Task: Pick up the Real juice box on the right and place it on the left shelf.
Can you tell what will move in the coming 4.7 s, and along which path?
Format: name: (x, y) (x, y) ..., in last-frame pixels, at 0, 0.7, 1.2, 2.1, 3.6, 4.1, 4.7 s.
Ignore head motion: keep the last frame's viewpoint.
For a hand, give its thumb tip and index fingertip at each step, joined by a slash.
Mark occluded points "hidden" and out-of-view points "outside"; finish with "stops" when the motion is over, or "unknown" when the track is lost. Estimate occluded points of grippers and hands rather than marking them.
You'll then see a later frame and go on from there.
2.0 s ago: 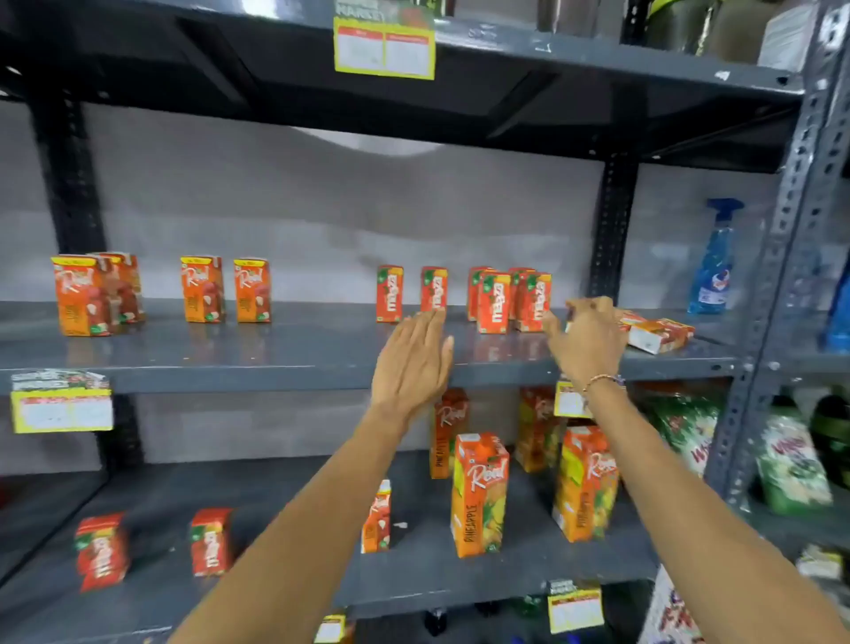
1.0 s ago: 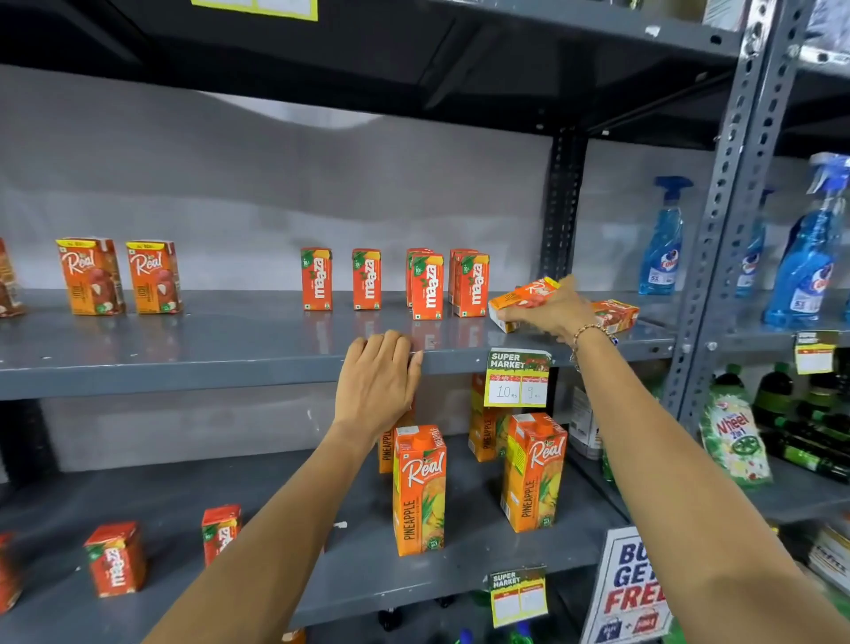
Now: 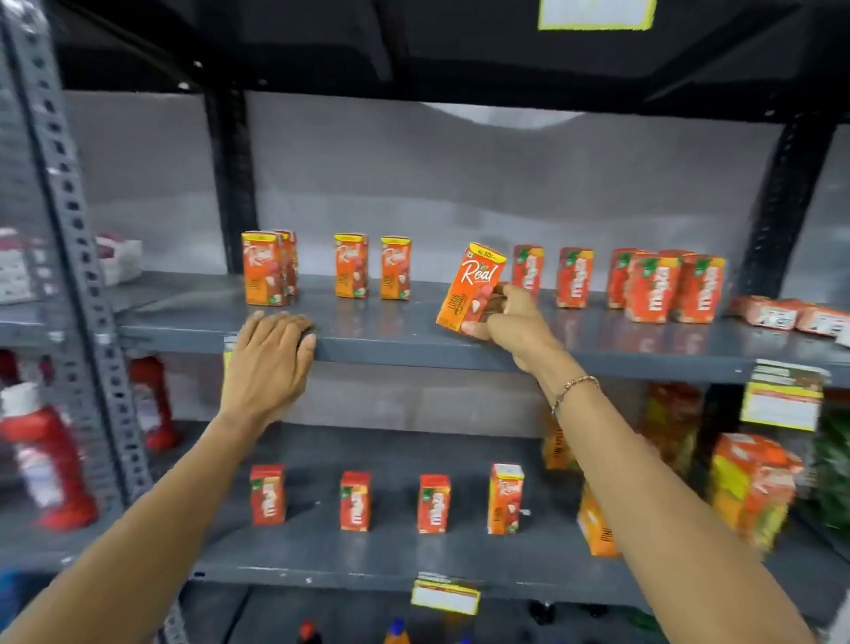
small orange Real juice box: (470, 288) (317, 271) stops
small orange Real juice box: hidden hidden hidden outside (544, 288) (375, 269) (372, 274)
left hand: (307, 336)/(300, 333) (210, 329)/(209, 327) (194, 314)/(215, 328) (673, 361)/(648, 360) (389, 341)/(376, 337) (294, 328)/(285, 340) (296, 329)/(286, 342)
right hand: (458, 327)/(473, 297) (309, 301)/(334, 265) (337, 292)/(349, 270) outside (528, 335)/(548, 292) (369, 300)/(383, 267) (366, 307)/(383, 270)

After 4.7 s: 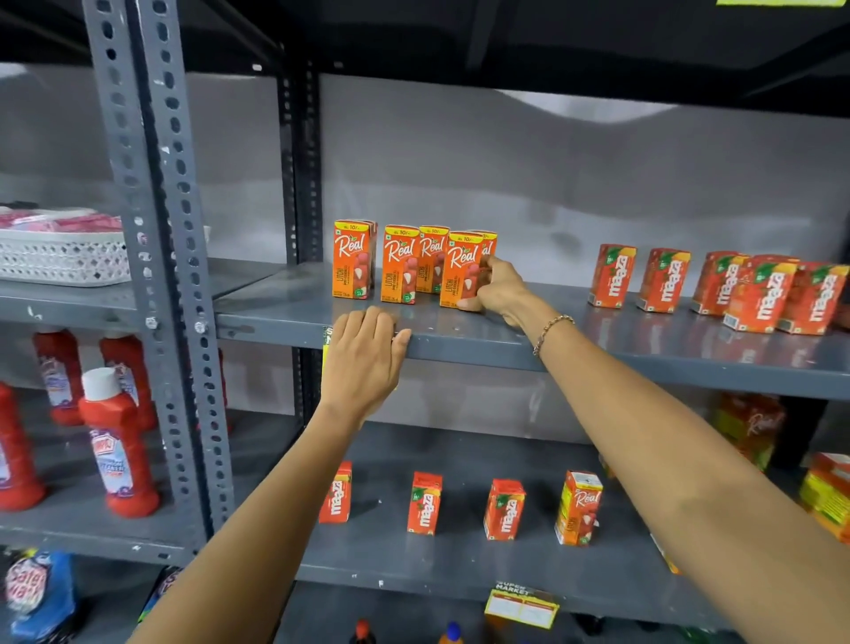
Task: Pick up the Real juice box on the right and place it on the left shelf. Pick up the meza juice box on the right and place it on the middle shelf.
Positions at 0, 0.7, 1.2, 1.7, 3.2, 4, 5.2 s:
small red Maaza juice box: outside outside outside outside (615, 282) (633, 283) (633, 283)
small red Maaza juice box: outside outside outside outside outside outside (710, 285)
left hand: (399, 325)/(382, 337) (616, 353)/(593, 351) (790, 370)/(757, 365) (790, 371)/(754, 359) (559, 343)/(532, 338) (777, 373)/(731, 364) (622, 353)/(589, 349)
right hand: (455, 303)/(469, 266) (842, 337)/(839, 318) outside outside (598, 315)/(616, 289) outside (700, 319)/(710, 297)

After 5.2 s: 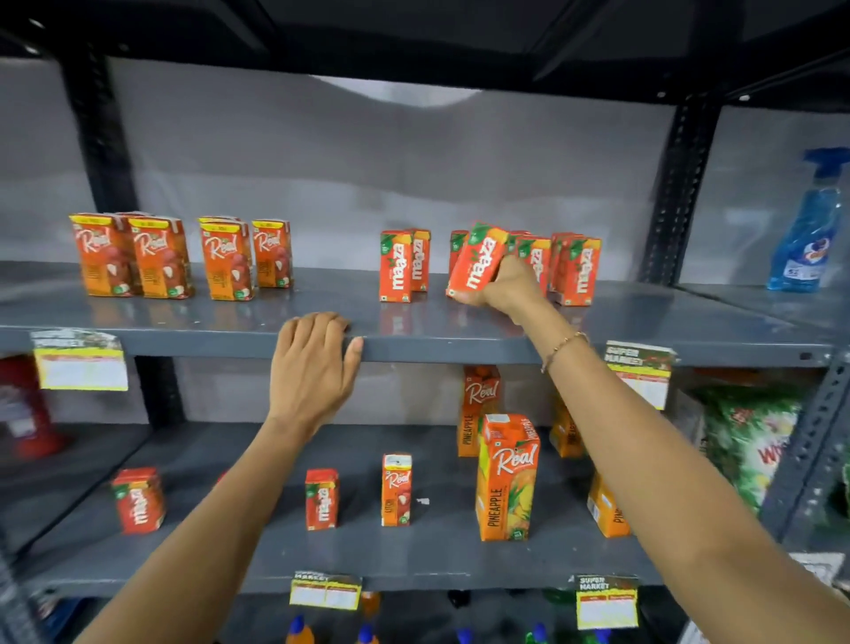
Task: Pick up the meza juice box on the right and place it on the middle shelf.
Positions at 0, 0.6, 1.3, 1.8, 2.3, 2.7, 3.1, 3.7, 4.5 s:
small orange Real juice box: (161, 258) (161, 258) (161, 258) (161, 258) (167, 252) (201, 252) (203, 252) (194, 257) (194, 257)
small orange Real juice box: (227, 259) (227, 259) (227, 259) (227, 259) (224, 258) (253, 252) (248, 252) (240, 259) (253, 251)
small red Maaza juice box: (396, 266) (395, 261) (415, 257) (414, 265) (414, 265) (414, 265) (414, 265) (414, 264) (422, 263)
small red Maaza juice box: (478, 263) (450, 263) (468, 263) stops
left hand: (355, 335)/(339, 333) (425, 294)/(379, 275) (430, 292)/(392, 269) (297, 277)/(288, 273) (180, 284)/(122, 252) (198, 277)/(163, 253) (216, 279)/(177, 252) (229, 268)/(214, 250) (276, 280)/(229, 253)
right hand: (453, 297)/(475, 275) (420, 290)/(457, 267) (447, 292)/(480, 269) (385, 296)/(392, 302) (195, 283)/(259, 259) (225, 284)/(277, 261) (223, 282)/(274, 259) (374, 299)/(403, 296) (389, 287)/(428, 270)

